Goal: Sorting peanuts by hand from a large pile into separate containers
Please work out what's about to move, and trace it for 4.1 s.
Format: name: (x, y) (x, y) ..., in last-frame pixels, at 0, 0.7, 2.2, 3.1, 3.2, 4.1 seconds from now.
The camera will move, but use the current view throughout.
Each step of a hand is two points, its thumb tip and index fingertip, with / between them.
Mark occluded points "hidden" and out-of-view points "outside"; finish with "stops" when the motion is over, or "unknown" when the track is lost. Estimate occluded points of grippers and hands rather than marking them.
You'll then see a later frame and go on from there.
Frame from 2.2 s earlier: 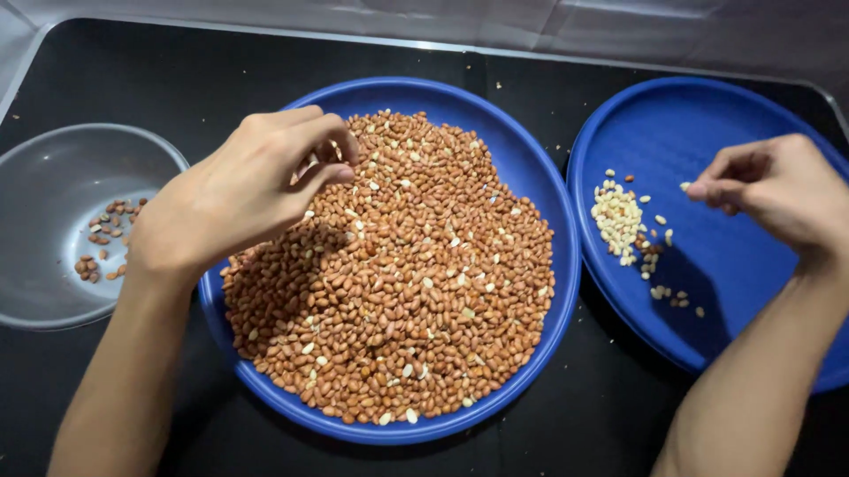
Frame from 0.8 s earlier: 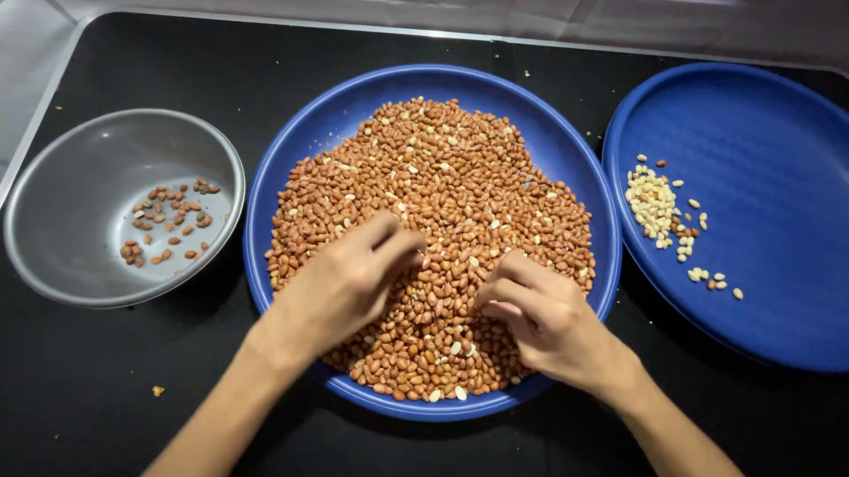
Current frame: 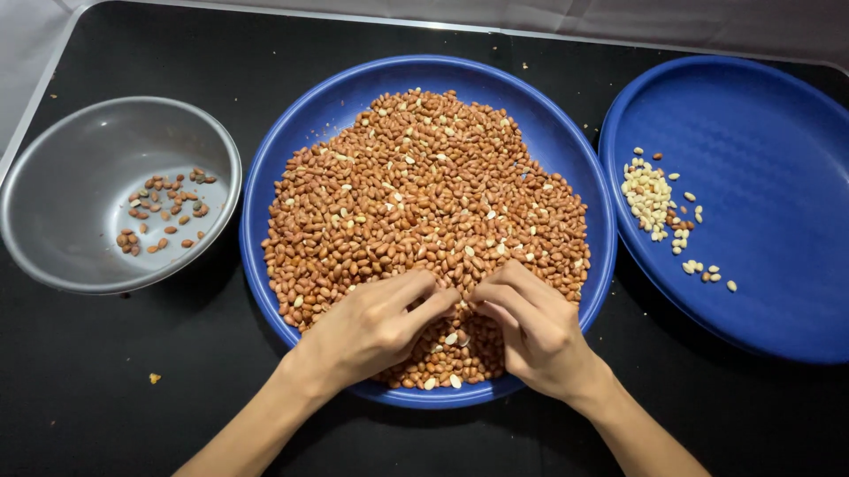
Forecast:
left hand: (425, 307)/(452, 297) (424, 321)/(448, 314) (348, 308)/(351, 310) (387, 296)/(396, 279) (388, 300)/(399, 284) (414, 307)/(432, 280)
right hand: (485, 302)/(473, 296) (491, 300)/(473, 295) (483, 302)/(470, 297) (493, 282)/(481, 280) stops

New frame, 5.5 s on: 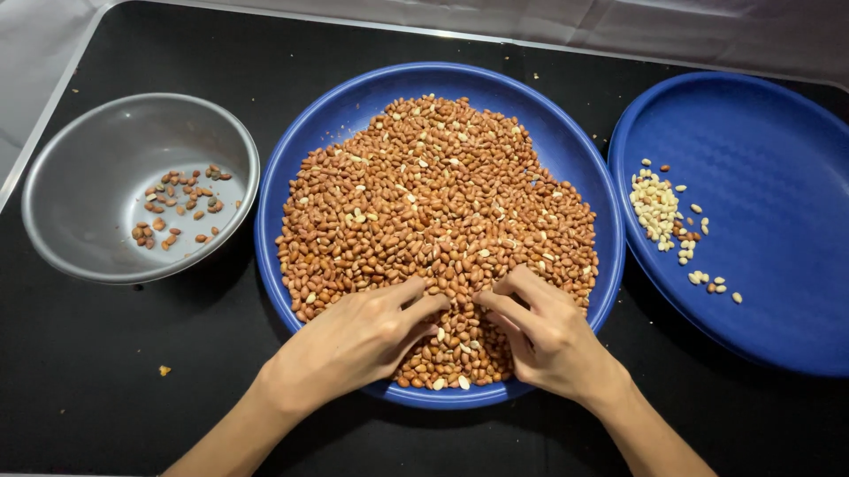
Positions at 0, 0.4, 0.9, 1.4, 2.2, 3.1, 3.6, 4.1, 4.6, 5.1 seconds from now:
pale skinless peanut: hidden hidden hidden hidden hidden hidden (444, 311) (449, 309) (463, 325) (477, 323)
left hand: (434, 329)/(448, 308) (405, 332)/(441, 311) (422, 323)/(443, 302) (442, 342)/(447, 324) (444, 342)/(451, 318) (432, 307)/(446, 288) (443, 315)/(434, 312) (435, 309)/(446, 304) (446, 326)/(461, 313) (436, 319)/(458, 303)
right hand: (501, 309)/(478, 298) (494, 308)/(488, 308) (490, 307)/(487, 303) (489, 307)/(489, 301) (490, 307)/(488, 301) (506, 298)/(497, 298) (606, 233)/(606, 233) (615, 248)/(598, 235) (480, 335)/(476, 312) (487, 326)/(484, 321)

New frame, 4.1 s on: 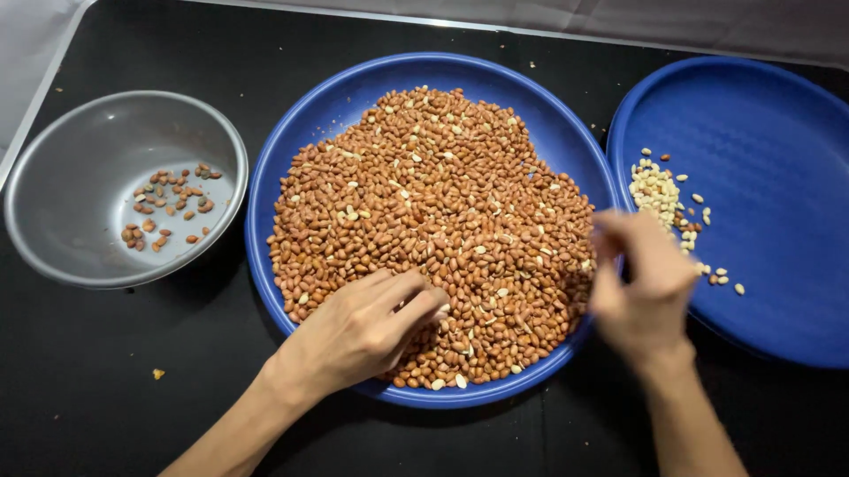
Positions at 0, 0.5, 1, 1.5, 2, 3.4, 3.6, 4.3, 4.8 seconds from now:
pale skinless peanut: (443, 309) (458, 326) (471, 323) (558, 261) (695, 192) hidden hidden hidden hidden
left hand: (429, 309)/(440, 304) (439, 327)/(456, 313) (430, 319)/(452, 303) (380, 321)/(399, 299) (400, 310)/(389, 314) (400, 306)/(397, 297) (383, 289)/(402, 257) (372, 308)/(372, 302) (378, 301)/(369, 300)
right hand: (614, 243)/(596, 229) (475, 335)/(470, 312) (482, 326)/(479, 321) (562, 264)/(564, 267) (698, 195)/(698, 200) (517, 299)/(499, 295) (512, 301)/(499, 299) (517, 304)/(484, 301) (522, 301)/(491, 305)

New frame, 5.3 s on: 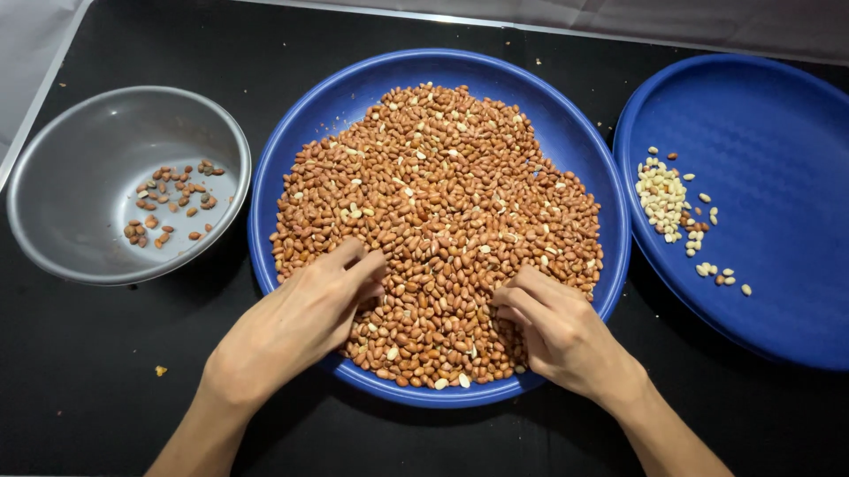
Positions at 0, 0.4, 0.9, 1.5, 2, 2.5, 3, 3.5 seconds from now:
left hand: (365, 302)/(374, 293) (346, 312)/(382, 279) (344, 317)/(377, 282) (377, 302)/(400, 282) (384, 297)/(409, 269) (402, 314)/(443, 295) (453, 343)/(480, 325) (442, 333)/(464, 323)
right hand: (509, 306)/(495, 302) (528, 303)/(498, 306) (521, 303)/(493, 307) (511, 305)/(494, 302) (511, 303)/(497, 305) (504, 306)/(497, 301) (482, 339)/(482, 326) (638, 221)/(630, 221)

